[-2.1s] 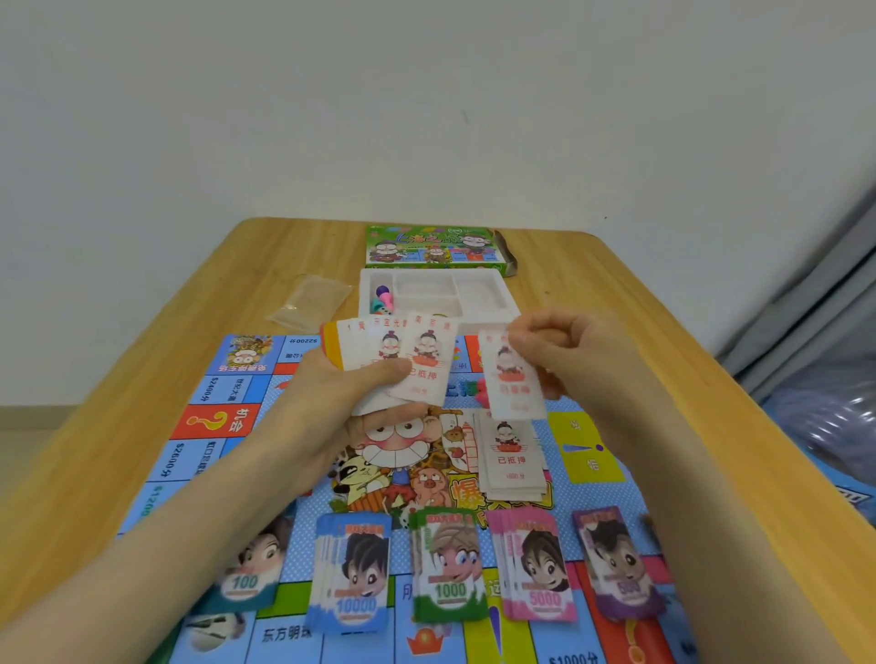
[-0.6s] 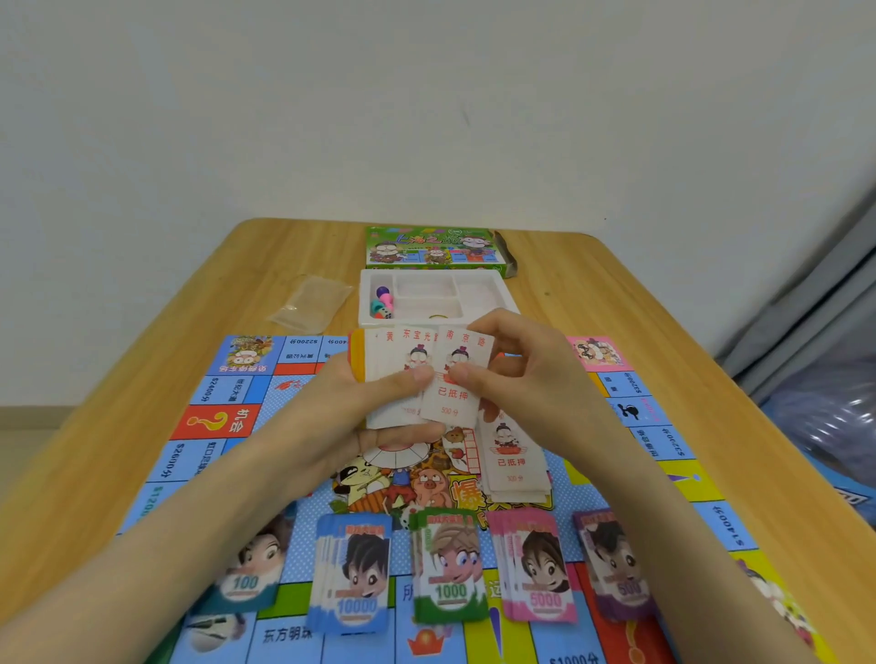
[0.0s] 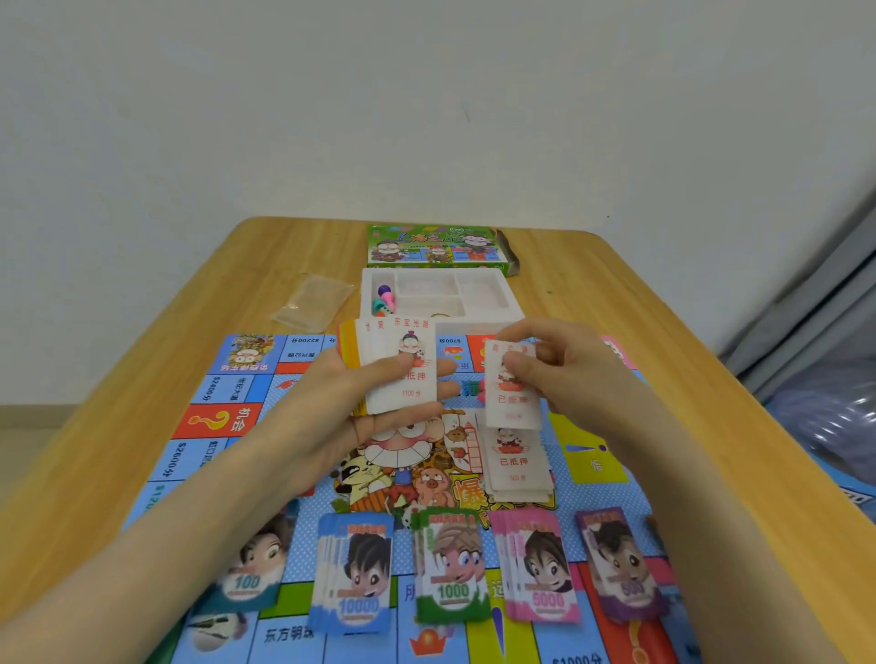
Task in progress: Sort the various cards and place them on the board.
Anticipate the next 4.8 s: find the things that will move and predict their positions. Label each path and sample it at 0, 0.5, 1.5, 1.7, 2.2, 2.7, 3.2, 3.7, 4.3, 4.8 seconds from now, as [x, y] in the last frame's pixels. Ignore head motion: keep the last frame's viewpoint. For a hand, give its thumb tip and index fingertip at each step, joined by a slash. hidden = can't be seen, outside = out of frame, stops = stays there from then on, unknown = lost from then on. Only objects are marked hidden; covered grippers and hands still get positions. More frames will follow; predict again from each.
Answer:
stack of mixed white and yellow cards: [389, 366] [395, 369] [398, 372] [400, 378] [407, 384] [402, 376] [406, 380] [406, 380] [403, 378] [401, 366]
white property card: [511, 385] [518, 440] [516, 452] [516, 452] [516, 452] [516, 452] hidden hidden hidden hidden
white property card: [409, 363] [415, 367] [427, 371] [438, 376] [462, 381] [520, 385] [516, 446] [516, 454] stops
white property card: hidden hidden [391, 367] [397, 371] [422, 382] [418, 375] [421, 380] [432, 382] [458, 373] [496, 368]
white property card: hidden hidden hidden hidden hidden hidden hidden [395, 377] [414, 376] [423, 364]
left hand: [423, 356]/[437, 335] [425, 361]/[441, 339] [433, 374]/[442, 349] [438, 379]/[447, 348] [443, 393]/[461, 351] [434, 378]/[448, 346] [438, 379]/[452, 348] [440, 389]/[452, 353] [433, 385]/[454, 351] [428, 368]/[443, 339]
right hand: [502, 349]/[491, 351] [503, 391]/[487, 395] [472, 331]/[465, 357] [448, 352]/[450, 350] [472, 345]/[465, 345] [515, 338]/[515, 349] [499, 409]/[501, 407] [471, 351]/[481, 372] [451, 355]/[468, 350] [497, 337]/[492, 329]

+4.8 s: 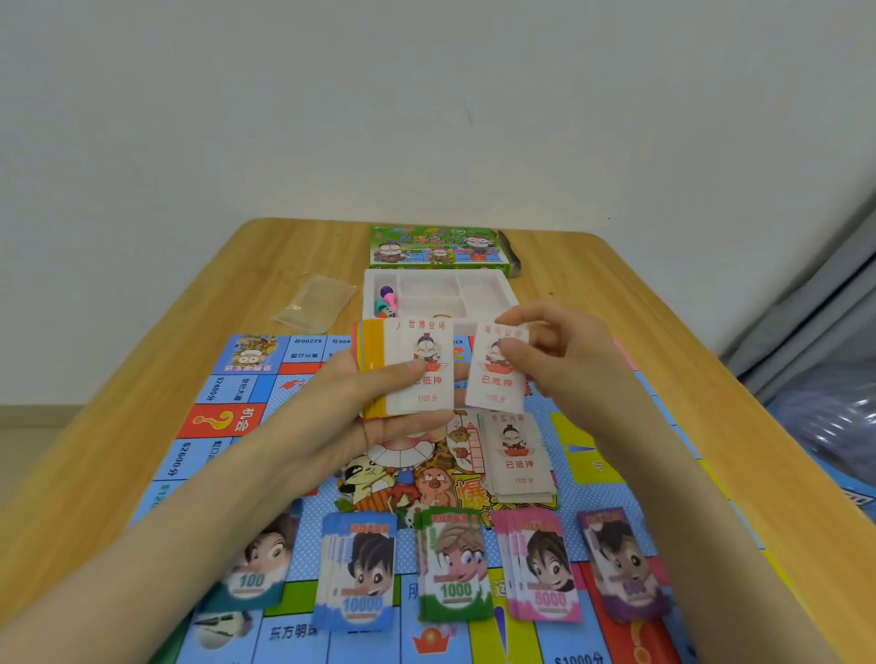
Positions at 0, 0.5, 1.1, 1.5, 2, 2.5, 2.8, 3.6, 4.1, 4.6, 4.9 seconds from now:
white property card: [498, 368] [517, 444] [518, 450] [518, 450] [518, 450] hidden hidden hidden hidden hidden hidden
white property card: [426, 364] [432, 372] [437, 373] [450, 383] [479, 373] [519, 429] [521, 443] [521, 452] [521, 452] [521, 452] hidden
white property card: hidden hidden hidden hidden [433, 372] [432, 369] [435, 374] [447, 386] [472, 378] [533, 396] [522, 436]
white property card: hidden hidden [399, 371] [410, 376] [397, 371] [392, 369] [395, 372] [406, 380] [428, 376] [428, 364] [426, 365]
left hand: [430, 368]/[445, 340] [438, 377]/[455, 343] [439, 384]/[451, 349] [444, 390]/[459, 353] [438, 379]/[447, 345] [433, 373]/[440, 345] [433, 375]/[443, 348] [443, 387]/[454, 353] [443, 391]/[464, 350] [432, 368]/[447, 340] [428, 372]/[440, 344]
right hand: [498, 338]/[494, 330] [495, 410]/[508, 403] [482, 337]/[484, 367] [454, 363]/[465, 363] [483, 340]/[478, 330] [502, 396]/[509, 392] [499, 415]/[515, 402] [438, 370]/[447, 352] [466, 350]/[461, 337] [517, 348]/[509, 367] [499, 386]/[504, 402]

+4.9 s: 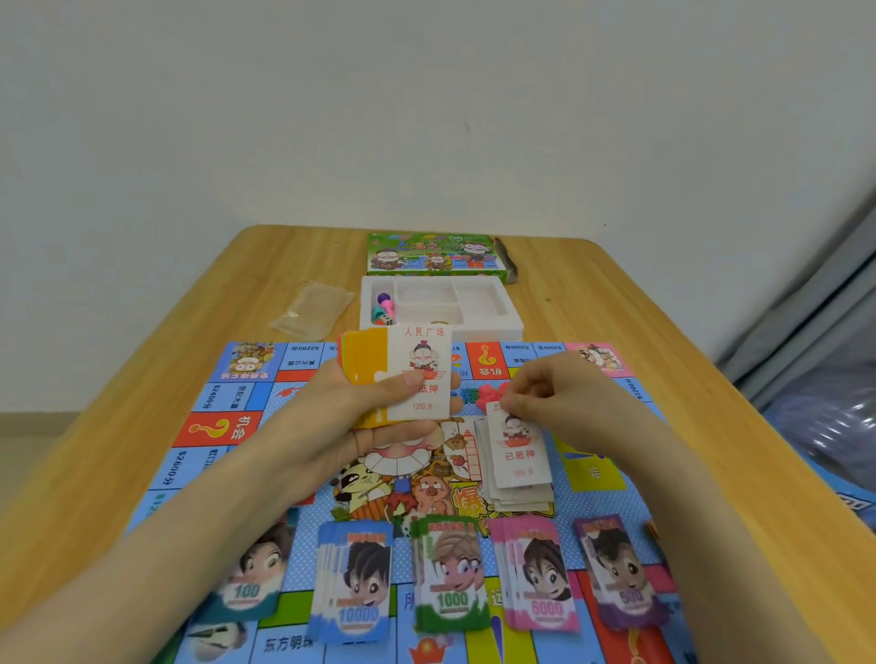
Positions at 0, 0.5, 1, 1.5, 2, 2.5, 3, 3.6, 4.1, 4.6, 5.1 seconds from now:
white property card: [519, 444] [515, 454] [510, 464] [507, 460] [518, 462] [518, 462] hidden hidden hidden hidden hidden
white property card: [423, 372] [425, 374] [426, 374] [426, 375] [432, 380] [463, 382] [520, 438] [519, 459] [521, 468] [520, 464] [522, 460]
left hand: [425, 380]/[436, 351] [426, 384]/[440, 355] [427, 384]/[438, 353] [427, 388]/[439, 356] [432, 391]/[444, 358] [441, 394]/[453, 362] [425, 377]/[434, 361] stops
right hand: [496, 393]/[500, 409] [486, 418]/[502, 413] [467, 419]/[498, 402] [456, 458]/[492, 396] [466, 351]/[483, 364] [453, 362]/[451, 339] [496, 400]/[484, 400] [486, 427]/[491, 411] [464, 426]/[498, 387] [507, 472]/[488, 406] [526, 505]/[475, 408]

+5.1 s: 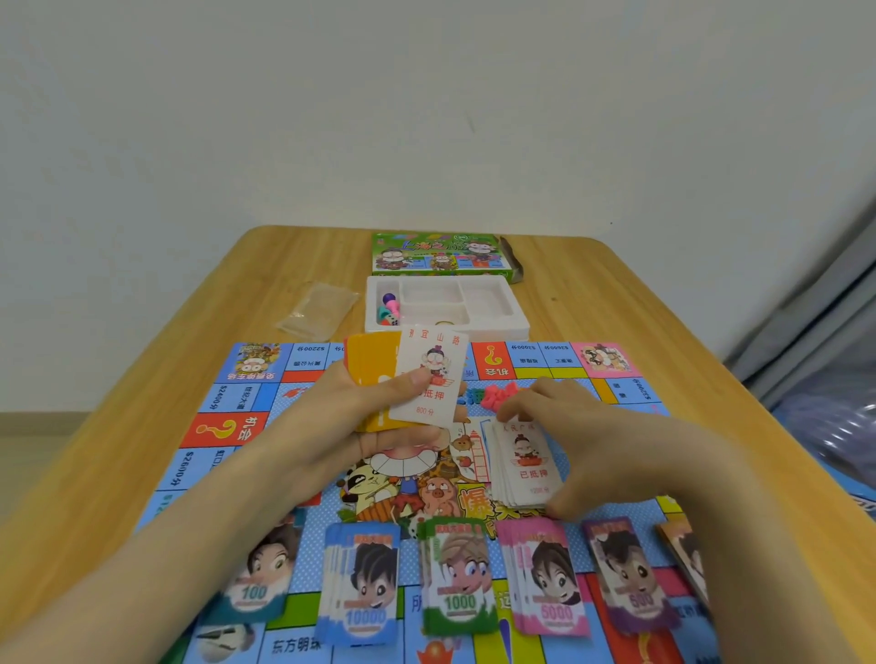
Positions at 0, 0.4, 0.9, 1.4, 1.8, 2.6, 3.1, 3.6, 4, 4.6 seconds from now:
white property card: [430, 376] [431, 379] [464, 388] [529, 448] [527, 459] [523, 460] [526, 464] [526, 464] hidden hidden
white property card: hidden hidden [432, 377] [429, 373] [430, 375] [432, 376] [442, 385] [509, 378] [527, 444] [528, 462]
left hand: [431, 380]/[441, 358] [435, 383]/[444, 361] [443, 383]/[458, 356] [435, 374]/[449, 349] [436, 380]/[450, 350] [435, 380]/[445, 353] [442, 394]/[453, 358] [444, 390]/[469, 359] stops
right hand: [534, 507]/[481, 409] [493, 430]/[487, 393] [463, 367]/[479, 355] [510, 412]/[501, 407] [503, 431]/[516, 421] [498, 508]/[470, 408] [468, 374]/[460, 362] [511, 345]/[492, 338] [510, 412]/[506, 405] [503, 434]/[523, 410]

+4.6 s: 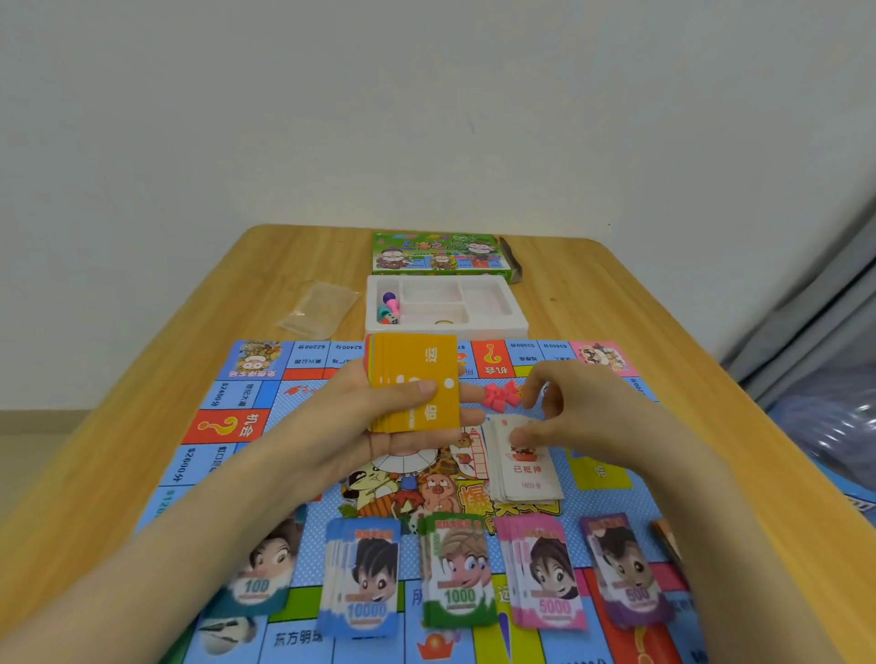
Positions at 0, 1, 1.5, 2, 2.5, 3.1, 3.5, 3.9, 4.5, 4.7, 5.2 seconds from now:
stack of mixed white and yellow cards: [413, 383] [410, 378] [401, 381] [405, 381] [403, 378] [407, 379] [404, 380] [393, 381] [396, 380] [396, 378] [404, 386]
left hand: [446, 385]/[466, 359] [441, 381]/[459, 343] [440, 377]/[451, 357] [442, 379]/[456, 349] [441, 373]/[449, 347] [436, 370]/[453, 345] [435, 368]/[454, 346] [423, 352]/[436, 345] [438, 379]/[450, 353] [437, 367]/[452, 368] [415, 337]/[457, 396]
right hand: [503, 431]/[522, 408] [470, 349]/[477, 368] [447, 367]/[451, 365] [461, 356]/[452, 354] [465, 355]/[459, 352] [482, 344]/[467, 341] [464, 351]/[457, 350] [447, 365]/[447, 354] [450, 357]/[435, 350] [469, 346]/[455, 340] [457, 359]/[441, 350]

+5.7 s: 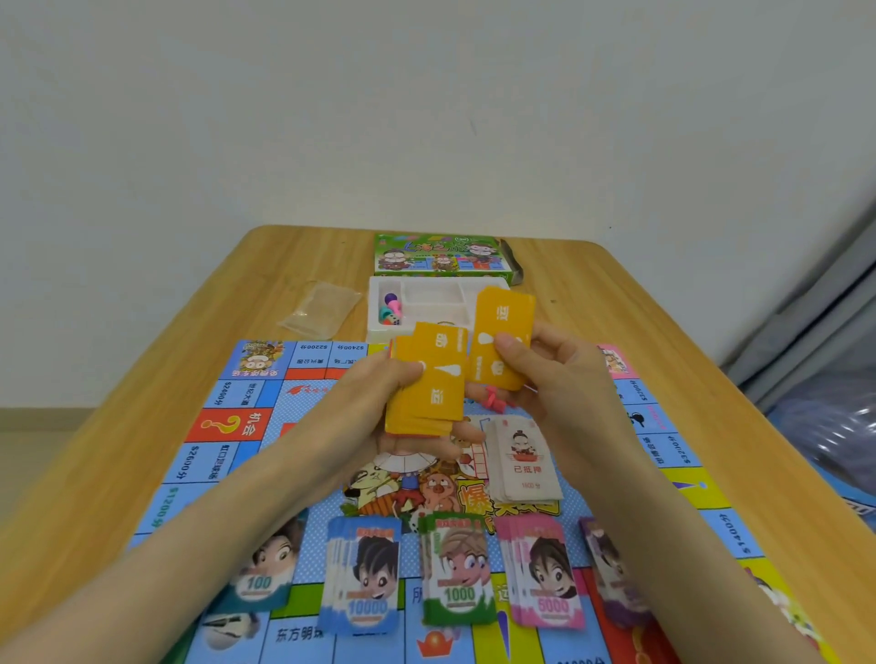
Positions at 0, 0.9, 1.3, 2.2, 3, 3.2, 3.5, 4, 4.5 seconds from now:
stack of mixed white and yellow cards: [426, 379] [406, 380] [402, 379] [400, 363] [409, 372] [412, 373] [417, 377] [418, 374] [405, 375]
bunch of yellow cards: [501, 340] [459, 366] [458, 368] [530, 335] [588, 455] [589, 455] hidden hidden hidden
bunch of yellow cards: hidden hidden hidden hidden hidden hidden [452, 371] [483, 357] [473, 362]
left hand: [426, 359]/[463, 365] [443, 383]/[450, 358] [443, 392]/[449, 356] [429, 371]/[439, 345] [440, 381]/[447, 354] [440, 383]/[448, 359] [447, 388]/[454, 371] [441, 377]/[456, 350] [431, 361]/[447, 355]
right hand: [495, 335]/[483, 337] [457, 362]/[454, 349] [455, 361]/[460, 362] [521, 328]/[527, 314] [565, 442]/[591, 415] [543, 398]/[547, 369] [441, 359]/[440, 366] [484, 345]/[484, 341] [471, 352]/[464, 342]

